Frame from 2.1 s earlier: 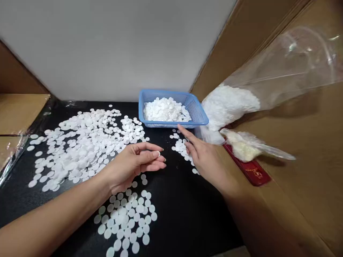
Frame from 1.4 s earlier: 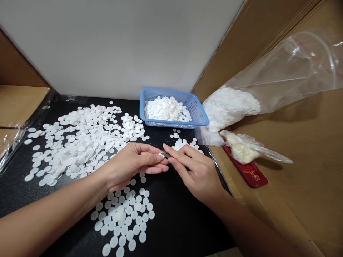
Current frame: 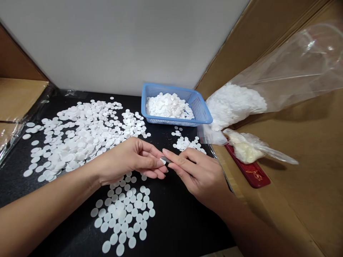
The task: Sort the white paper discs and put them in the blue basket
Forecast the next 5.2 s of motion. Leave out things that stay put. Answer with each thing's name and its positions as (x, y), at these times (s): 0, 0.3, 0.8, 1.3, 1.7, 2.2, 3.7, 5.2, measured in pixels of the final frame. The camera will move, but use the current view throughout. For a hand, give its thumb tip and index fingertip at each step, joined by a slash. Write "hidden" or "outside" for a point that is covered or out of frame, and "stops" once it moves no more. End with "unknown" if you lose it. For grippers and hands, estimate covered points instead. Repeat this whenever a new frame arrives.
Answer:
metal thread snips: (167, 160) (166, 162) (176, 147) (169, 151) (175, 164) stops
white paper disc: (163, 161) (162, 164) (162, 163) (163, 173) (127, 195) (108, 218) hidden hidden
left hand: (170, 163)/(169, 165) (165, 166)/(169, 168) (169, 167)/(169, 166) (169, 175)/(165, 174) (126, 195)/(125, 206) (90, 206)/(95, 207) (125, 231)/(136, 184) (108, 168)/(106, 169)
right hand: (173, 162)/(163, 150) (172, 163)/(161, 152) (179, 150)/(172, 139) (170, 153)/(167, 144) (126, 205)/(136, 201) (113, 218)/(110, 227) (134, 167)/(133, 172) (117, 167)/(117, 169)

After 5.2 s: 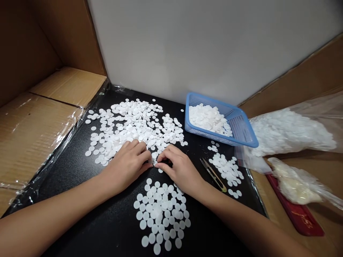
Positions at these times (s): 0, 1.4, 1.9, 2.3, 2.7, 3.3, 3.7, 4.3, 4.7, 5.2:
left hand: (151, 161)/(148, 162) (140, 157)/(145, 159) (145, 171)/(145, 171) (142, 158)/(143, 158) (144, 161)/(144, 159) (149, 163)/(147, 166) (148, 163)/(148, 165) (134, 148)/(140, 153) (130, 147)/(136, 151) (143, 161)/(143, 162)
right hand: (158, 162)/(159, 164) (156, 157)/(152, 158) (168, 160)/(166, 161) (155, 161)/(155, 161) (157, 162)/(159, 166) (175, 162)/(172, 163) (167, 159)/(163, 161) (160, 173)/(158, 177) (150, 158)/(150, 162) (171, 162)/(175, 169)

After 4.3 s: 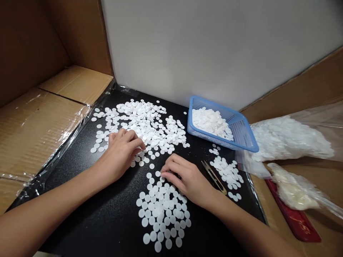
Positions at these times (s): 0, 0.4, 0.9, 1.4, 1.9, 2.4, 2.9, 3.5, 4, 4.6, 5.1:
left hand: (138, 146)/(143, 151) (134, 145)/(140, 149) (146, 159)/(146, 160) (157, 163)/(156, 167) (131, 124)/(130, 128) (124, 132)/(127, 135) (119, 132)/(121, 135) (124, 205)/(136, 177) (115, 182)/(127, 178) (138, 199)/(149, 171) (124, 189)/(134, 169)
right hand: (163, 172)/(161, 175) (153, 157)/(153, 161) (174, 161)/(177, 169) (176, 156)/(173, 158) (178, 158)/(173, 158) (170, 166)/(163, 165) (141, 169)/(141, 175) (151, 164)/(147, 164) (147, 161)/(141, 157) (158, 174)/(153, 172) (155, 170)/(142, 166)

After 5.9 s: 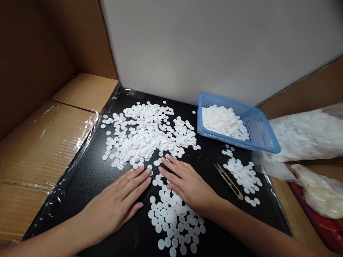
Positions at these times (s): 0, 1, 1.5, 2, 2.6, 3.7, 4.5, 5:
left hand: (142, 200)/(153, 180) (153, 189)/(163, 173) (151, 185)/(162, 174) (155, 186)/(167, 172) (165, 185)/(175, 171) (177, 190)/(187, 160) (176, 184)/(183, 159) (173, 191)/(173, 174)
right hand: (167, 182)/(156, 169) (181, 186)/(175, 176) (169, 172)/(169, 178) (187, 161)/(189, 167) (184, 169)/(174, 167) (186, 163)/(184, 166) (184, 165)/(181, 170) (184, 151)/(179, 155)

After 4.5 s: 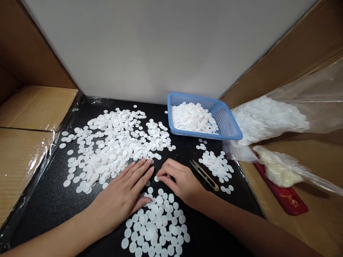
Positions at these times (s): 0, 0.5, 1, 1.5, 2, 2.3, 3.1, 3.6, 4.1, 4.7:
white paper disc: hidden hidden (161, 156) (161, 155) (211, 155) hidden hidden hidden hidden hidden
white paper disc: hidden hidden hidden hidden hidden hidden (149, 187) (146, 196) (211, 163) hidden
left hand: (153, 199)/(156, 170) (150, 208)/(150, 187) (150, 195)/(154, 174) (145, 188)/(148, 181) (147, 199)/(156, 184) (140, 196)/(147, 187) (149, 192)/(148, 196) (146, 199)/(144, 209) (125, 172)/(125, 184) (117, 166)/(124, 164)
right hand: (159, 176)/(157, 181) (157, 161)/(154, 165) (167, 160)/(160, 160) (161, 157)/(160, 157) (211, 156)/(209, 160) (196, 161)/(185, 163) (144, 191)/(153, 185) (152, 181)/(153, 189) (209, 159)/(212, 167) (156, 169)/(144, 171)

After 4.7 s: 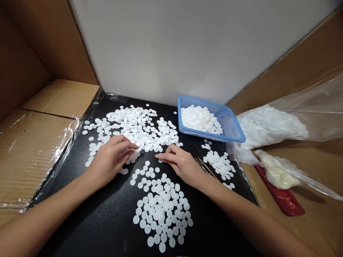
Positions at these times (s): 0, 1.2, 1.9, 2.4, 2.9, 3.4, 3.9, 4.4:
left hand: (134, 150)/(139, 150) (140, 159)/(142, 166) (104, 120)/(106, 140) (91, 116)/(84, 113) (87, 114)/(85, 120) (84, 113)/(91, 116) (94, 117)/(99, 131) (116, 150)/(114, 155)
right hand: (165, 159)/(154, 159) (160, 161)/(158, 165) (172, 153)/(167, 156) (165, 167)/(150, 170) (151, 170)/(143, 171) (159, 163)/(161, 168) (123, 181)/(121, 178) (147, 164)/(140, 166)

